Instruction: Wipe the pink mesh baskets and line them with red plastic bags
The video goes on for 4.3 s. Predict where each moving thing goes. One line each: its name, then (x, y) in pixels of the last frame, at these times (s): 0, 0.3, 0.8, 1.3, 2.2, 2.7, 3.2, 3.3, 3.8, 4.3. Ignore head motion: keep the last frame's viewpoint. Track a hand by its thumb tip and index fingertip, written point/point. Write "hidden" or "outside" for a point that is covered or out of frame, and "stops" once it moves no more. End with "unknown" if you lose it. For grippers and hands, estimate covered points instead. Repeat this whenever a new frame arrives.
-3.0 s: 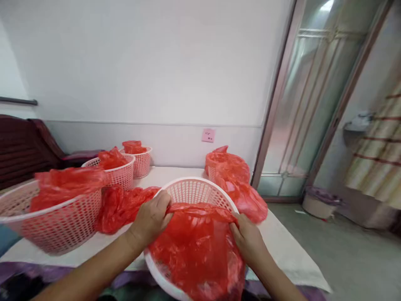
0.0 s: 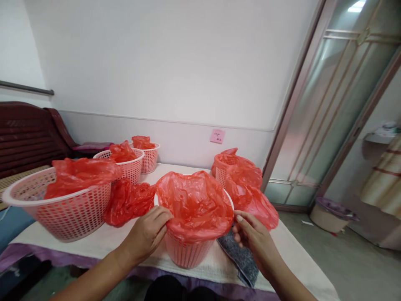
left hand: (168, 222)/(176, 219) (170, 230)/(177, 223) (175, 231)/(184, 224) (183, 234)/(190, 232) (192, 224)/(200, 230) (176, 203)/(175, 205) (159, 208)/(155, 210) (156, 211)/(153, 211) (156, 203)/(158, 205) (157, 212)/(158, 206)
right hand: (235, 215)/(233, 215) (233, 225)/(233, 236) (213, 234)/(207, 239) (216, 226)/(212, 205) (215, 220)/(213, 233) (213, 229)/(213, 241) (208, 233)/(209, 244) (207, 233)/(209, 244) (205, 244)/(204, 249) (224, 255)/(216, 246)

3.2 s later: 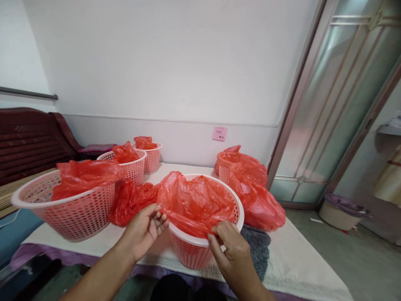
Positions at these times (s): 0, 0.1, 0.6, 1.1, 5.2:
pink mesh basket: (199, 230) (199, 230) (198, 231) (196, 229) (220, 253)
red plastic bag: (196, 203) (195, 203) (194, 207) (195, 208) (220, 253)
right hand: (212, 232)/(213, 244) (211, 233)/(213, 244) (208, 243)/(208, 249) (228, 255)/(221, 246) (207, 187)/(208, 190)

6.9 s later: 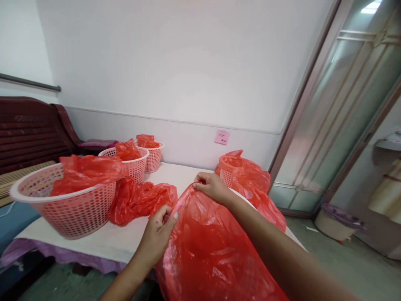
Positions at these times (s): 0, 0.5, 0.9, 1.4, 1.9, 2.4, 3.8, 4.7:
pink mesh basket: (219, 251) (230, 261) (226, 258) (228, 258) (228, 249) (234, 251) (222, 245) (215, 239)
red plastic bag: (214, 249) (230, 252) (227, 256) (229, 246) (229, 248) (237, 248) (224, 247) (215, 239)
left hand: (179, 211)/(177, 221) (183, 216)/(181, 226) (178, 218)/(176, 226) (185, 223)/(181, 231) (178, 209)/(175, 219) (190, 214)/(184, 226) unknown
right hand: (195, 185)/(199, 187) (212, 183)/(221, 185) (235, 192)/(232, 191) (227, 174)/(226, 175) (231, 184)/(236, 188) (231, 174)/(237, 183) (228, 179)/(234, 188) (219, 184)/(225, 186)

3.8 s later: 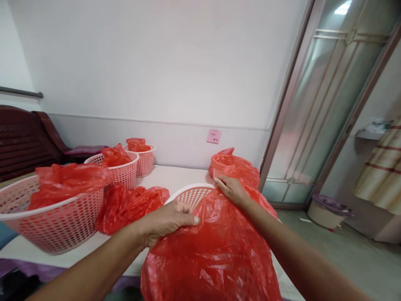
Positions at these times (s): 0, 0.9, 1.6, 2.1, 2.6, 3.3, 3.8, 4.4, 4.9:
pink mesh basket: (210, 247) (202, 241) (202, 246) (205, 245) (209, 245) (209, 245) stops
red plastic bag: (211, 249) (202, 241) (202, 244) (205, 245) (210, 245) (210, 245) stops
right hand: (214, 179)/(221, 188) (206, 184)/(212, 186) (211, 187)/(212, 189) (214, 185)/(212, 187) (205, 183)/(208, 191) (219, 176)/(222, 183) (225, 194)/(229, 198) (214, 190)/(216, 196) (222, 188)/(219, 188)

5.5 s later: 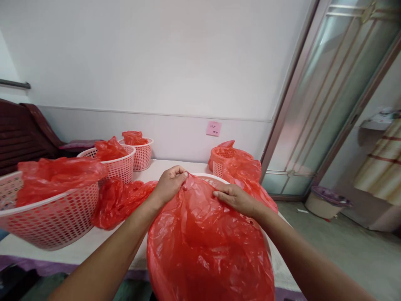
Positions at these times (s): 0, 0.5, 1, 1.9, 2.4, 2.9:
pink mesh basket: (210, 240) (211, 240) (210, 239) (204, 240) (203, 242) (202, 244)
left hand: (188, 173)/(187, 179) (187, 173)/(185, 180) (184, 172)/(180, 178) (182, 170)/(179, 177) (182, 172)/(178, 178) (186, 176)/(182, 180)
right hand: (213, 193)/(219, 203) (225, 178)/(228, 186) (223, 177)/(225, 182) (223, 176)/(229, 182) (222, 178)/(228, 184) (230, 184)/(237, 186)

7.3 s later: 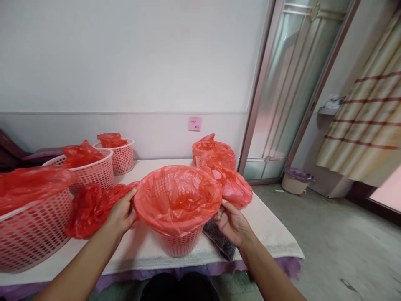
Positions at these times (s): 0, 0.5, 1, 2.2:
left hand: (139, 191)/(143, 188) (140, 191)/(142, 189) (139, 189)/(142, 188) (158, 224)/(158, 224)
right hand: (219, 200)/(220, 201) (215, 206)/(216, 207) (222, 208)/(222, 215) (213, 202)/(215, 201)

